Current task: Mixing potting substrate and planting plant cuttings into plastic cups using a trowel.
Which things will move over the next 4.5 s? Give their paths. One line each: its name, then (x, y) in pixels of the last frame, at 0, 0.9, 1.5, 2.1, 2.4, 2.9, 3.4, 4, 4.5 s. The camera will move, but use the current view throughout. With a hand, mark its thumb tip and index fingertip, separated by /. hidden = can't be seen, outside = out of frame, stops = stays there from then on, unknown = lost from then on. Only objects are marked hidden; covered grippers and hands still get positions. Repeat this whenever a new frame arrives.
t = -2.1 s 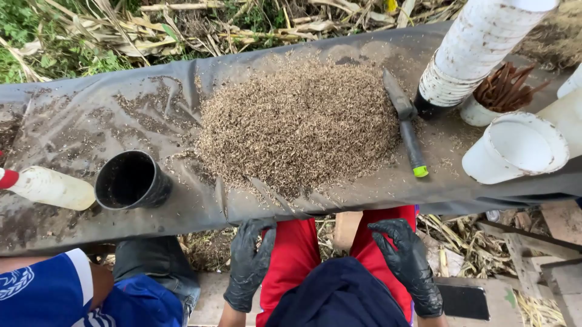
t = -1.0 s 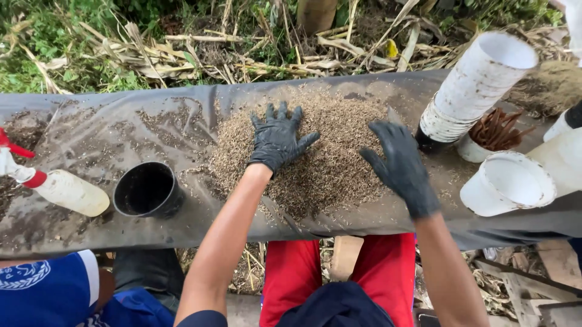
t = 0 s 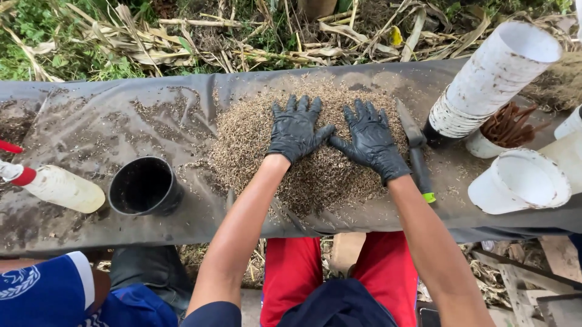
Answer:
left hand: (334, 126)/(321, 99) (319, 126)/(304, 102) (316, 127)/(304, 103) (327, 127)/(316, 103) (326, 125)/(314, 101) (335, 140)/(324, 108) (328, 145)/(318, 109) (270, 125)/(266, 117) (271, 112)/(277, 94)
right hand: (327, 143)/(344, 109) (320, 132)/(331, 103) (316, 141)/(323, 113) (335, 133)/(347, 107) (336, 134)/(348, 110) (336, 132)/(347, 109) (335, 132)/(347, 107) (359, 115)/(363, 111) (354, 122)/(351, 98)

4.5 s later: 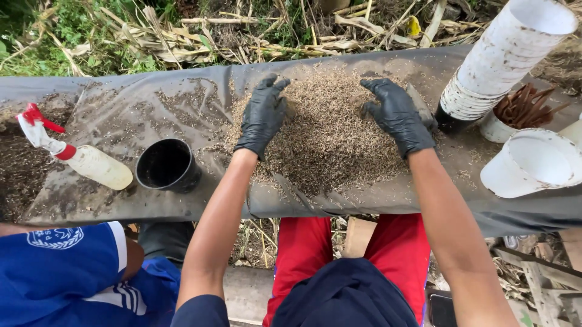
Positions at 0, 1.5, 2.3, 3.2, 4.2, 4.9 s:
left hand: (283, 98)/(288, 81) (325, 134)/(309, 82) (303, 110)/(295, 74) (315, 133)/(296, 97) (314, 132)/(298, 96) (328, 128)/(325, 107)
right hand: (364, 108)/(361, 84) (338, 127)/(354, 88) (342, 118)/(344, 87) (335, 138)/(349, 101) (339, 134)/(350, 100) (336, 130)/(333, 110)

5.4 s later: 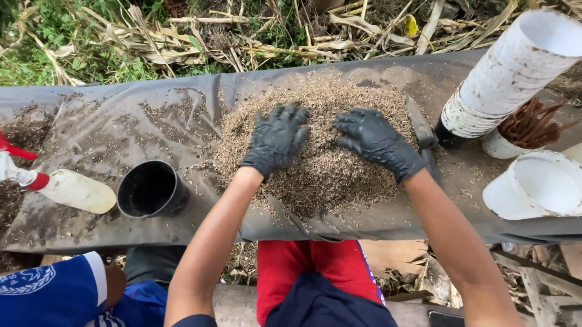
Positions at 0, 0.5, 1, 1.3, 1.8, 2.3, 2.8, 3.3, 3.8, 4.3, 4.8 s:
left hand: (307, 130)/(307, 109) (325, 131)/(317, 101) (329, 135)/(326, 104) (326, 136)/(318, 104) (327, 139)/(315, 105) (309, 131)/(294, 102) (291, 130)/(278, 104) (307, 145)/(297, 115) (293, 147)/(274, 116) (290, 134)/(269, 106) (321, 135)/(302, 104)
right hand: (336, 142)/(334, 128) (322, 151)/(323, 122) (330, 146)/(340, 111) (346, 138)/(358, 104) (334, 149)/(344, 115) (331, 156)/(336, 122) (315, 145)/(322, 111) (324, 150)/(328, 123) (332, 150)/(336, 117) (338, 152)/(338, 123) (328, 143)/(331, 111)

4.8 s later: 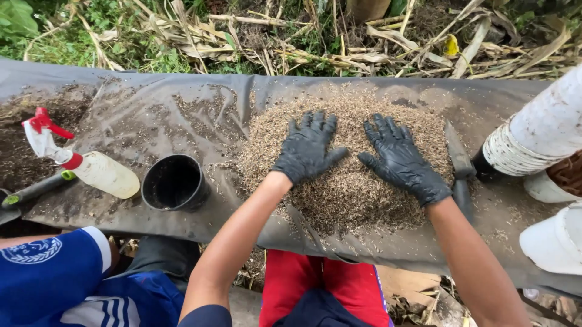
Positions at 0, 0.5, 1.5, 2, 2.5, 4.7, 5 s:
white plastic cup: (557, 240) (557, 240) (557, 240) (557, 240) (557, 240) outside (475, 196)
pile of brown potting substrate: (346, 161) (347, 159) (345, 162) (350, 158) (351, 161) (359, 164) (359, 164)
left hand: (352, 151)/(335, 117) (343, 159)/(334, 124) (357, 148)/(344, 115) (349, 149)/(342, 114) (327, 146)/(317, 112) (287, 130)/(296, 120) (350, 175)/(332, 122)
right hand: (356, 160)/(364, 127) (356, 160)/(363, 129) (368, 152)/(381, 118) (366, 164)/(376, 129) (371, 156)/(382, 119) outside (484, 235)/(491, 220)

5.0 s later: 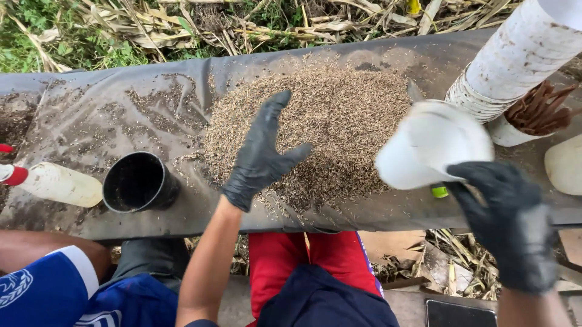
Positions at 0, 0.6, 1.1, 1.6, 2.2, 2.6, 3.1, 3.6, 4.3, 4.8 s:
white plastic cup: (435, 147) (284, 103) (262, 108) (239, 101) (235, 105) (237, 110) (236, 115) (235, 119) (238, 128) (232, 141)
garden trowel with grey and green handle: (418, 98) (432, 132) (437, 123) (437, 107) (475, 166) (411, 221) (375, 234) (329, 210) (320, 181) (325, 183)
left hand: (312, 145)/(287, 92) (298, 124)/(251, 79) (280, 137)/(222, 92) (266, 132)/(212, 91) (264, 134)/(209, 93) (268, 140)/(207, 101) (267, 145)/(206, 108) (267, 148)/(207, 117) (269, 156)/(221, 124) (257, 176)/(202, 136)
right hand: (450, 184)/(455, 169) (428, 135)/(428, 122) (438, 150)/(447, 149) (450, 134)/(469, 131) (497, 209)/(503, 175) (462, 247)/(438, 228) (427, 260)/(395, 239) (359, 237)/(346, 216) (342, 201)/(337, 186) (355, 207)/(343, 185)

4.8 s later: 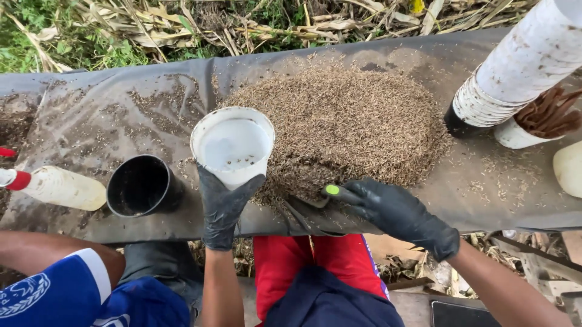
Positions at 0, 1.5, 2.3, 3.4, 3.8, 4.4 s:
white plastic cup: (233, 146) (290, 167) (265, 130) (280, 140) (293, 151) (302, 159)
garden trowel with grey and green handle: (327, 190) (324, 130) (378, 200) (405, 157) (414, 129) (375, 139)
left hand: (258, 181)/(202, 141) (315, 186)/(262, 146) (295, 161)/(239, 119) (300, 170)/(253, 126) (310, 180)/(260, 139) (326, 181)/(285, 135)
right hand: (357, 211)/(344, 189) (379, 107)/(346, 97) (411, 230)/(402, 207) (444, 170)/(436, 148) (455, 142)/(452, 114) (415, 141)/(406, 117)

